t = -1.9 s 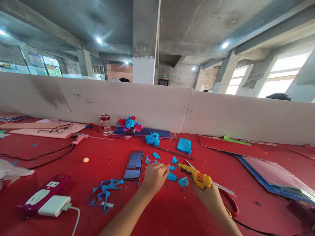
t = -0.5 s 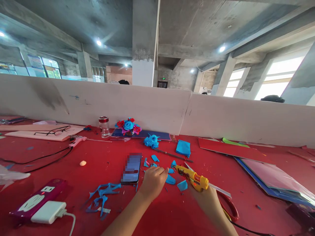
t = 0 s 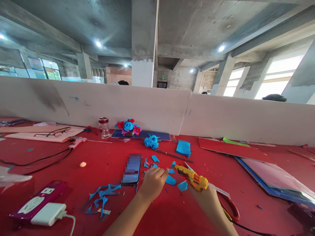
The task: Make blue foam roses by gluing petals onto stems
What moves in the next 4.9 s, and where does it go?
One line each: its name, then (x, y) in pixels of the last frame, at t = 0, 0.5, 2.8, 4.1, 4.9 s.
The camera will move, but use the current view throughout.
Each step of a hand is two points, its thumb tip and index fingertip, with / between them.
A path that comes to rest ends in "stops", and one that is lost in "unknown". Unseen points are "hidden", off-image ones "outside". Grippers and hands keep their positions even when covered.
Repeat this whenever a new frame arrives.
yellow hot glue gun: (194, 179) (193, 178) hidden (241, 184) (243, 185)
blue foam rosebud on a stem: (174, 164) (173, 164) (172, 164) (165, 153) (164, 153)
left hand: (165, 172)/(168, 170) (164, 172)/(168, 170) (162, 171)/(166, 169) (159, 163)/(162, 162) (159, 163)/(161, 162)

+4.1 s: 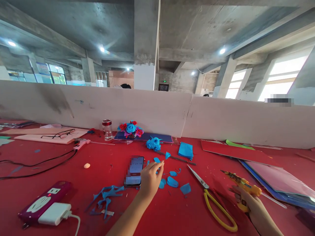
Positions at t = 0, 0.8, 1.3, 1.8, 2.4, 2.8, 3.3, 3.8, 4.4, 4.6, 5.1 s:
yellow hot glue gun: (245, 187) (247, 188) hidden hidden (248, 195) stops
blue foam petal: (162, 184) (162, 184) (162, 184) (162, 184) (162, 184) (162, 184) (164, 182) (166, 179) (170, 173) (172, 172) (174, 166)
left hand: (162, 165)/(164, 164) (161, 165)/(163, 164) (161, 165)/(163, 164) (161, 165)/(163, 164) (161, 165)/(163, 164) (161, 165)/(163, 164) (160, 164)/(162, 164) (160, 164)/(162, 163) (163, 165)/(164, 165) (163, 165)/(165, 166) (171, 170)/(171, 172)

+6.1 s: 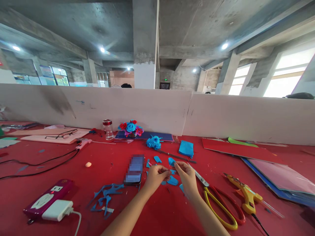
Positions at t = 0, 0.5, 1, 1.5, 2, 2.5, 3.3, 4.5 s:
left hand: (172, 172)/(170, 174) (172, 171)/(169, 175) (171, 171)/(170, 177) (172, 171)/(171, 178) (173, 172)/(171, 178) (173, 173)/(171, 179) (169, 174)/(169, 180) (165, 175)/(168, 180)
right hand: (175, 163)/(174, 165) (174, 164)/(173, 165) (176, 165)/(174, 161) (178, 167)/(174, 165) (177, 168)/(173, 168) (178, 168)/(175, 168) (177, 169)/(174, 170) (175, 167)/(175, 167)

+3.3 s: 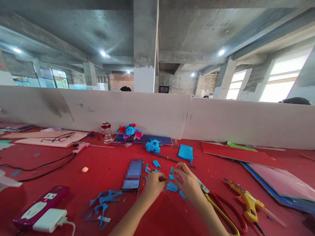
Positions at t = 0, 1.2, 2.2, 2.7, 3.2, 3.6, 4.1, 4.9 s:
left hand: (169, 180)/(168, 186) (165, 181)/(167, 186) (170, 176)/(171, 181) (170, 176)/(171, 182) (171, 177)/(173, 182) (171, 177)/(173, 183) (170, 178)/(172, 184) (171, 176)/(172, 181)
right hand: (176, 175)/(173, 176) (175, 172)/(174, 172) (177, 171)/(177, 170) (177, 172)/(177, 173) (178, 171)/(178, 173) (178, 172)/(178, 172) (178, 172)/(176, 173) (179, 173)/(175, 171)

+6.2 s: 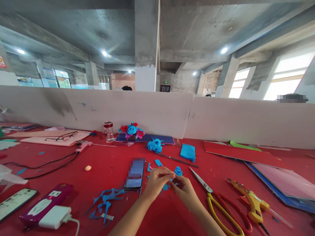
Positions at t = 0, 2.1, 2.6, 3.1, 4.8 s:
yellow hot glue gun: (252, 200) (252, 200) (250, 193) (248, 186) (201, 189)
left hand: (176, 175)/(175, 177) (173, 172)/(171, 174) (175, 173)/(173, 176) (169, 175)/(171, 178) (165, 177)/(169, 177)

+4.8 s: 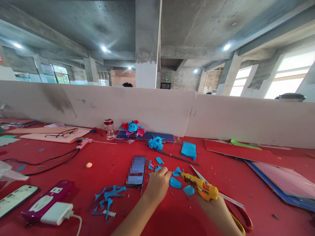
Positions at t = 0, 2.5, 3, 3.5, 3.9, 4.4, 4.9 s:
yellow hot glue gun: (203, 187) (257, 200) stops
blue foam rosebud on a stem: (178, 170) (167, 159) (169, 162) (169, 163) (170, 163) (173, 169) (175, 171)
blue foam petal: (166, 185) (166, 185) (166, 190) (167, 187) (171, 181) (177, 173) (176, 172)
left hand: (166, 174)/(170, 175) (160, 166)/(162, 170) (160, 167)/(163, 170) (160, 167)/(163, 170) (161, 167)/(164, 170) (163, 172)/(167, 173) (164, 174)/(168, 174)
right hand: (194, 190)/(194, 192) (177, 191)/(168, 192) (171, 194)/(166, 197) (175, 192)/(167, 192) (171, 186)/(166, 189) (180, 172)/(178, 173) (179, 173)/(178, 175)

